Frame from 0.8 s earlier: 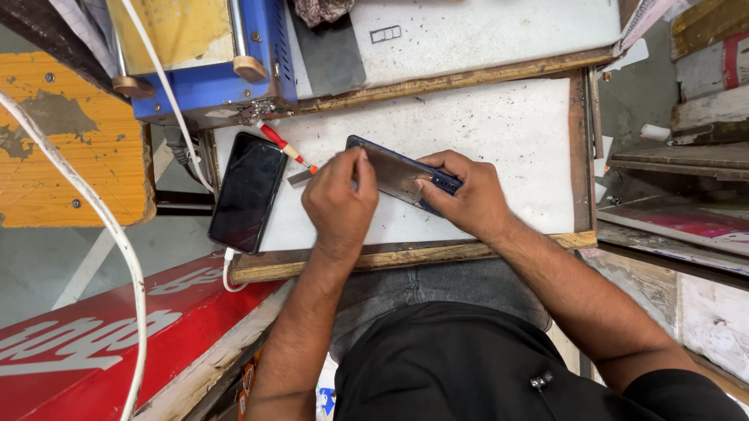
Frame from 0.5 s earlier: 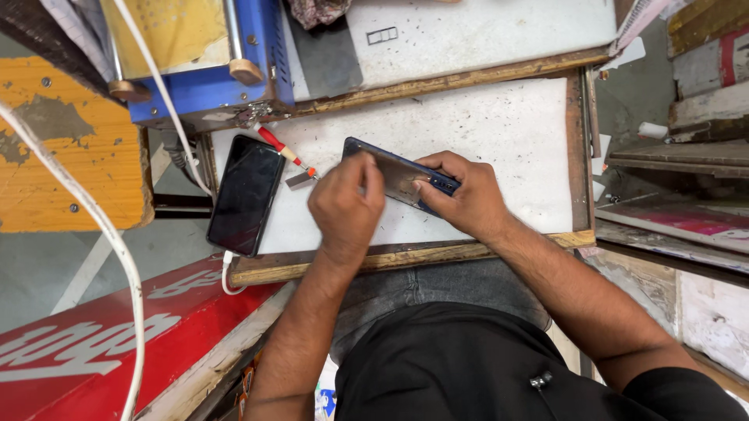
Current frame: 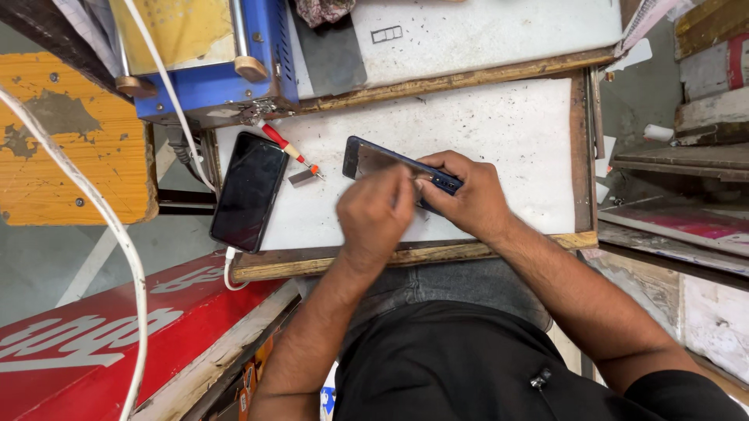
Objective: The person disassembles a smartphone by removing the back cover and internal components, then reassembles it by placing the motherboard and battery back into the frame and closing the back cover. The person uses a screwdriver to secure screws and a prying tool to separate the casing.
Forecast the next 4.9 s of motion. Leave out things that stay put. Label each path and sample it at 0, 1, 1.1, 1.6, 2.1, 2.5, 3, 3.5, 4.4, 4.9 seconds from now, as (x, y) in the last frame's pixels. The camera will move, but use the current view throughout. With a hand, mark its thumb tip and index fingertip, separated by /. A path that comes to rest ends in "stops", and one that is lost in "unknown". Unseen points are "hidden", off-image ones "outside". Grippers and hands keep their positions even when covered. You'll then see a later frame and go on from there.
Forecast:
left hand: (408, 176)/(403, 170) (362, 154)/(363, 158) (356, 151)/(357, 159) (386, 164)/(386, 172) (411, 175)/(410, 185) (406, 174)/(405, 185) (411, 177)/(410, 185) (416, 181)/(416, 190) (374, 146)/(365, 139) (394, 158)/(384, 148)

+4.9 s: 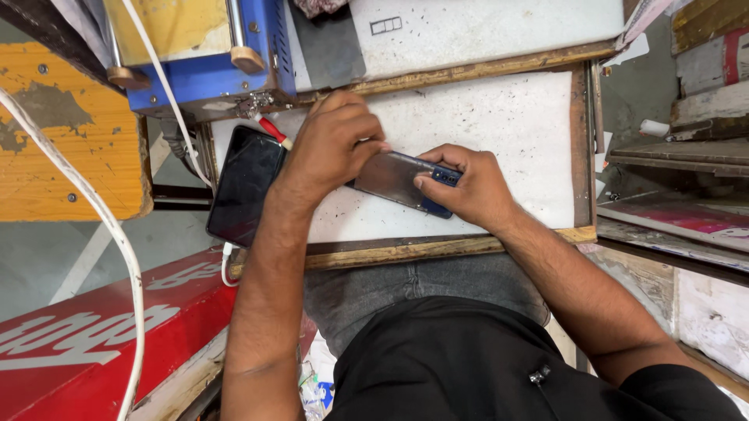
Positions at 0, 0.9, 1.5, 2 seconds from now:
dark blue smartphone: (404, 180) (406, 182) (402, 180) (404, 160)
left hand: (392, 153)/(382, 143) (410, 155)/(398, 148) (375, 146)/(364, 146) (370, 160)/(365, 157)

